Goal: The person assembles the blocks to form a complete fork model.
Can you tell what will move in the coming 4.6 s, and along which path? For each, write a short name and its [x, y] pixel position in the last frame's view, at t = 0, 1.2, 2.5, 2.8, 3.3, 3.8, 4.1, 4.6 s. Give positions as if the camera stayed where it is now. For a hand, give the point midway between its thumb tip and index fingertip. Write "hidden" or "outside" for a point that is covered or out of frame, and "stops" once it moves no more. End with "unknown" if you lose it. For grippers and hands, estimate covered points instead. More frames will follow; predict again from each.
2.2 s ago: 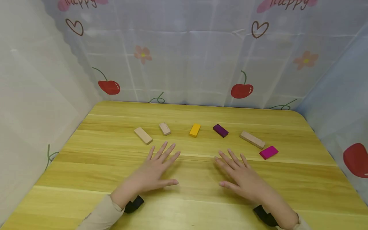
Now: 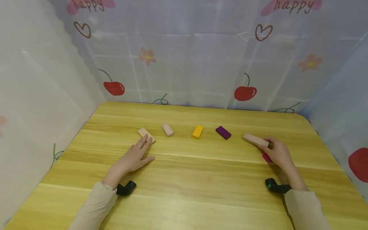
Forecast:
long natural wooden block: [256, 141] [217, 155] [204, 164] stops
right hand: [262, 142] [221, 143] [202, 158] [203, 158] [203, 159] [204, 160] [205, 167] [204, 170]

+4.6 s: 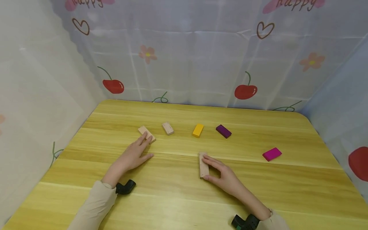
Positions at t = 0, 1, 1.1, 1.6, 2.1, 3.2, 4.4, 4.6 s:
long natural wooden block: [147, 134] [148, 136] [148, 137] [152, 137] [152, 137] [175, 135] [203, 148] [203, 148]
left hand: [154, 145] [146, 133] [146, 133] [146, 136] [145, 136] [167, 135] [196, 147] [196, 148]

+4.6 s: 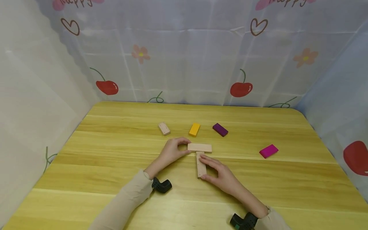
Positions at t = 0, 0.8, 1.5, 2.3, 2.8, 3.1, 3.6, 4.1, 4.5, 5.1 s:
short natural wooden block: [164, 128] [164, 128] [164, 128] [164, 128] [164, 128] [165, 128] [166, 129] [176, 134] [186, 149] [200, 176]
left hand: [193, 147] [193, 148] [191, 146] [164, 127] [166, 128] [167, 127] [169, 129] [178, 135] [188, 150] [202, 176]
right hand: [202, 168] [204, 161] [202, 157] unknown

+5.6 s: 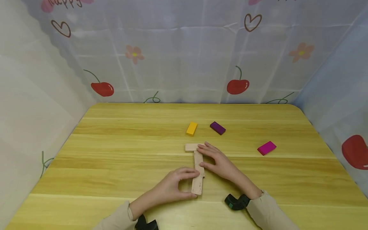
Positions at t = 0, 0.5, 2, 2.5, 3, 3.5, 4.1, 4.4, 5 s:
left hand: [200, 185] [200, 188] [201, 190] [202, 191] [203, 190] [203, 186] [204, 163] [203, 163] unknown

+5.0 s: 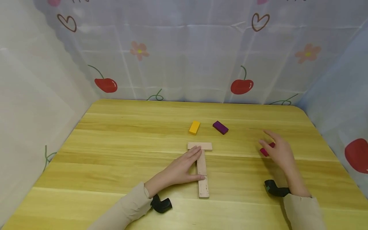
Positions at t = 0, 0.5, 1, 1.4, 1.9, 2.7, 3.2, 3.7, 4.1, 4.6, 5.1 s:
magenta block: [269, 149] [269, 148] [269, 146] [257, 139] [224, 133] [213, 134] [212, 134] [210, 136] stops
right hand: [261, 136] [268, 151] [270, 146] [258, 139] [225, 134] [215, 134] [215, 132] [213, 134] [214, 132] [229, 126] [227, 129]

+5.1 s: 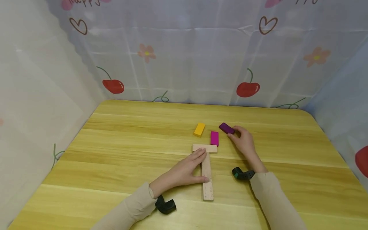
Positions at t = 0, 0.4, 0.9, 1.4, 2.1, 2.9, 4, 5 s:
dark purple block: [227, 129] [230, 128] [235, 126] [229, 126] [208, 133] [205, 136] stops
right hand: [232, 131] [236, 128] [243, 125] [237, 125] [214, 127] [209, 129] [206, 132] [210, 160]

